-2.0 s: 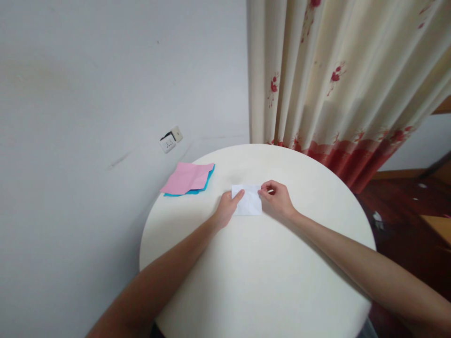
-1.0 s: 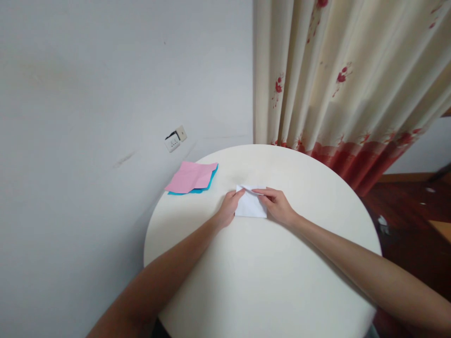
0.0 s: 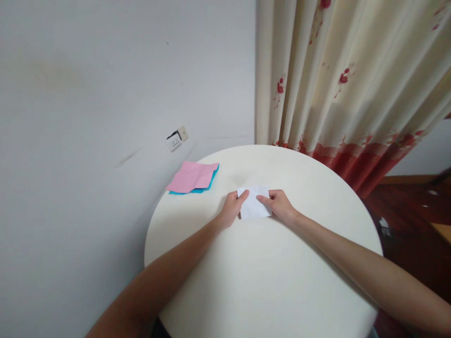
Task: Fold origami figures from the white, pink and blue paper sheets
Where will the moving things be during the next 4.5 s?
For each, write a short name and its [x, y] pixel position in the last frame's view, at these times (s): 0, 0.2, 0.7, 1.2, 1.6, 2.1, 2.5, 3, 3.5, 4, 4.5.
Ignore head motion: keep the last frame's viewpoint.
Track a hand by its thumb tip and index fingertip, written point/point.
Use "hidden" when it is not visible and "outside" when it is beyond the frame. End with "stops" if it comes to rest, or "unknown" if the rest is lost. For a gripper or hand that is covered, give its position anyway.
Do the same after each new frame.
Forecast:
folded white paper: [254, 203] [254, 203] [256, 202] [254, 202] [251, 197] [253, 201] [256, 200] [256, 199] [258, 209] [262, 212] [259, 216]
left hand: [250, 192]/[252, 197] [255, 197]/[254, 196] [239, 184]/[244, 188] [250, 193]/[252, 197] [245, 190]/[247, 192] [253, 197]/[253, 195] [240, 185]/[243, 186] [243, 189]/[245, 190] [250, 194]/[250, 200] [255, 196]/[256, 204] [256, 196]/[258, 203]
right hand: [256, 197]/[257, 201] [257, 199]/[257, 202] [258, 197]/[258, 200] [258, 198]/[258, 200] [270, 182]/[265, 194] [255, 202]/[257, 204] [257, 199]/[257, 200] [258, 197]/[258, 200] [261, 194]/[260, 201] [259, 199]/[260, 202] [258, 201]/[261, 204]

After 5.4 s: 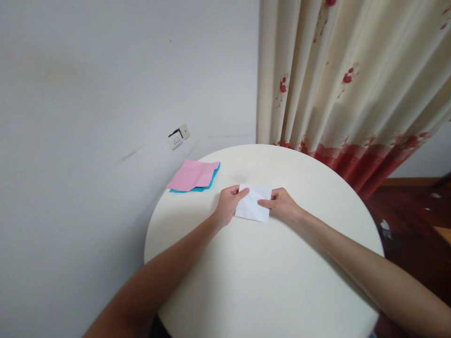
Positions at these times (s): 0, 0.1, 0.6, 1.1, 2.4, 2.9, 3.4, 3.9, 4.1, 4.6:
folded white paper: [254, 203] [256, 203] [256, 202] [256, 200] [262, 194] [262, 195] [261, 195] [261, 195] [261, 196] [260, 201]
left hand: [250, 190]/[250, 191] [254, 196]/[254, 194] [256, 198]/[255, 198] [254, 195]/[254, 194] [253, 205]/[256, 198] [255, 207]/[257, 201] [254, 207]/[254, 197] [253, 208]/[255, 201] [253, 209]/[255, 202] [256, 208]/[258, 205]
right hand: [257, 203]/[258, 204] [258, 199]/[258, 199] [260, 195]/[260, 200] [259, 198]/[258, 200] [264, 192]/[263, 192] [266, 188]/[264, 194] [266, 188]/[264, 195] [265, 189]/[263, 195] [265, 190]/[262, 196] [263, 193]/[261, 199]

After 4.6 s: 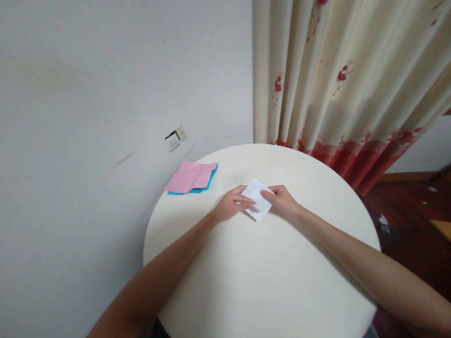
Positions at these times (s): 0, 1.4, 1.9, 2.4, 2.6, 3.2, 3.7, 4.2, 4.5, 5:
folded white paper: [257, 200] [255, 203] [255, 203] [255, 202] [254, 199] [255, 200] [257, 194] [263, 185] [255, 197] [255, 201]
left hand: [254, 207]/[256, 204] [252, 199]/[253, 198] [250, 193]/[251, 200] [251, 195]/[252, 199] [251, 195]/[252, 198] [247, 191]/[251, 193] [256, 200]/[256, 202] [256, 198]/[256, 201] [256, 199]/[256, 198] [243, 187]/[245, 194]
right hand: [260, 192]/[259, 198] [256, 204]/[256, 205] [254, 208]/[255, 205] [254, 207]/[252, 201] [254, 204]/[254, 202] [255, 204]/[256, 203] [257, 197]/[256, 197] [263, 187]/[262, 187] [256, 200]/[254, 200] [254, 204]/[254, 203]

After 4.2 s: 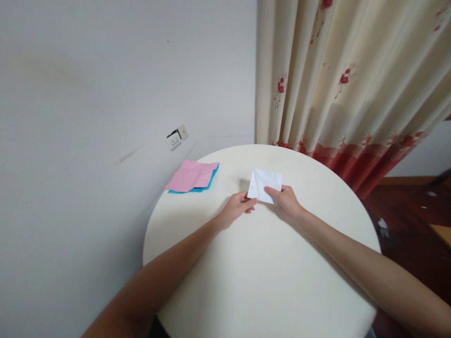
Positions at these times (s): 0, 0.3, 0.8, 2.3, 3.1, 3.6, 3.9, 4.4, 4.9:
folded white paper: [265, 186] [256, 198] [256, 201] [257, 200] [255, 198] stops
left hand: [258, 199]/[257, 201] [257, 200]/[257, 199] [245, 187]/[247, 194] [236, 181]/[245, 190] [250, 191]/[250, 195] [249, 190]/[249, 192] [255, 196]/[255, 191] [235, 182]/[238, 185] [247, 191]/[248, 196]
right hand: [265, 188]/[264, 188] [257, 200]/[256, 200] [255, 205]/[255, 204] [257, 203]/[258, 202] [261, 191]/[261, 203] [258, 202]/[258, 204] [258, 202]/[258, 205] [261, 199]/[261, 202] [260, 197]/[262, 203]

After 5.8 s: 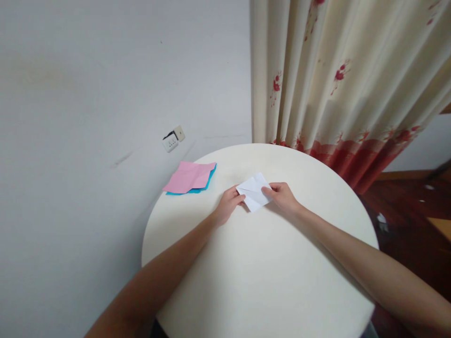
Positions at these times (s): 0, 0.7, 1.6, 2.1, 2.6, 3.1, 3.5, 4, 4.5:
folded white paper: [254, 192] [256, 197] [260, 197] [260, 198] [255, 199] [254, 196] [251, 194] stops
left hand: [248, 197]/[250, 189] [249, 194]/[250, 193] [248, 191]/[248, 201] [248, 191]/[249, 200] [246, 190]/[249, 197] [250, 193]/[251, 202] [250, 192]/[250, 203] [252, 194]/[252, 205] [249, 191]/[251, 197]
right hand: [262, 188]/[262, 194] [263, 186]/[265, 189] [265, 184]/[266, 187] [264, 186]/[265, 188] [264, 191]/[261, 190] [250, 200]/[250, 190] [258, 195]/[251, 190] [255, 197]/[251, 192] [260, 193]/[254, 184]

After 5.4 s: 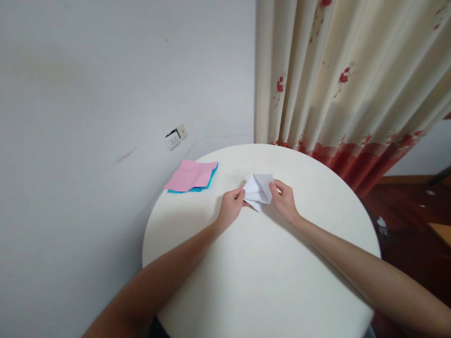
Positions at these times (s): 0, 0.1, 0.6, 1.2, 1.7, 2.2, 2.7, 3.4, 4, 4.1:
folded white paper: [257, 190] [257, 190] [262, 192] [260, 202] [257, 211] [257, 211] [257, 209] [253, 207] [250, 211] [250, 211]
left hand: [247, 190]/[251, 194] [246, 191]/[250, 194] [249, 196]/[252, 195] [249, 201]/[246, 198] [248, 202]/[247, 206] [250, 203]/[245, 208] [251, 195]/[252, 188] [237, 181]/[245, 175] [232, 185]/[235, 194] [234, 185]/[235, 196]
right hand: [271, 182]/[264, 182] [270, 184]/[266, 182] [270, 185]/[272, 196] [269, 189]/[268, 196] [263, 201]/[265, 205] [263, 203]/[269, 208] [264, 195]/[267, 204] [265, 185]/[254, 200] [255, 195]/[252, 201] [255, 194]/[254, 201]

